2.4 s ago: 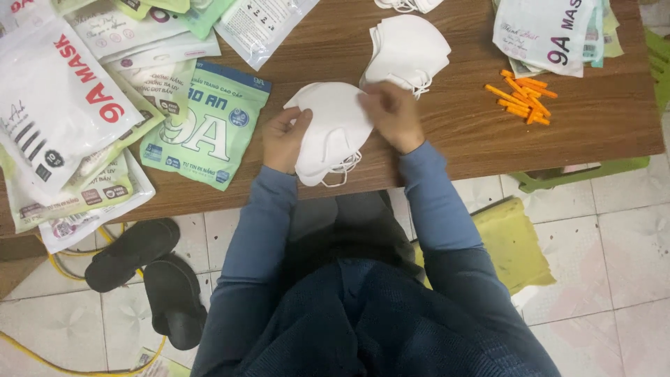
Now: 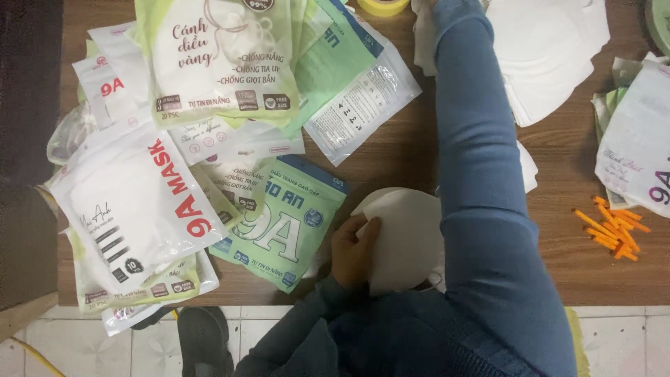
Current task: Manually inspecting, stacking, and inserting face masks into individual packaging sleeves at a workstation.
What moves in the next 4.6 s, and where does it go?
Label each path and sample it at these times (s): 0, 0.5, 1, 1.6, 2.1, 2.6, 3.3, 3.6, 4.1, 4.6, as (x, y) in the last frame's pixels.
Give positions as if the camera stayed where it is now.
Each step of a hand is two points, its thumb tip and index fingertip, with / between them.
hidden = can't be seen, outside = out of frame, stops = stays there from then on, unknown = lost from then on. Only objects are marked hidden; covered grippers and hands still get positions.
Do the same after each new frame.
stack of white face masks: (402, 239) (401, 237) (405, 233) (393, 227) (397, 237) (397, 240) (396, 232) (389, 238) (391, 233) (395, 232)
white face mask: hidden hidden hidden (503, 180) (412, 233) hidden hidden hidden hidden hidden
white face mask: hidden hidden hidden outside outside outside (585, 303) outside outside (463, 363)
left hand: (373, 214)/(376, 216) (373, 215)/(376, 218) (377, 215)/(373, 214) (380, 220)/(352, 195) (375, 216)/(383, 210) (378, 221)/(382, 221) (373, 220)/(375, 215) (373, 218)/(378, 216) (370, 217)/(377, 215) (381, 220)/(361, 205)

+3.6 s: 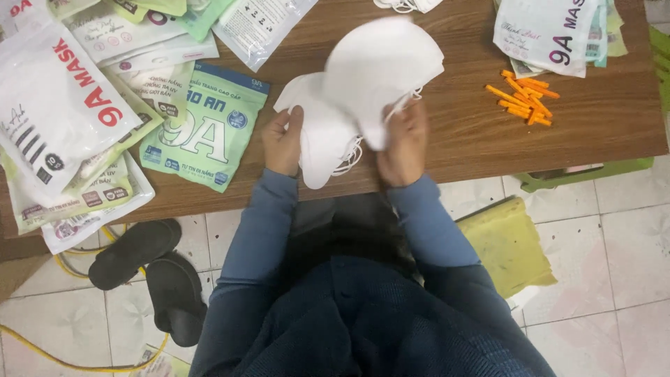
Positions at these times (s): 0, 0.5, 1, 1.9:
white face mask: (379, 71) (329, 117) (327, 120) hidden
right hand: (391, 108)/(398, 93) (354, 129)/(349, 128) (354, 152)/(355, 138) (453, 31)/(450, 27)

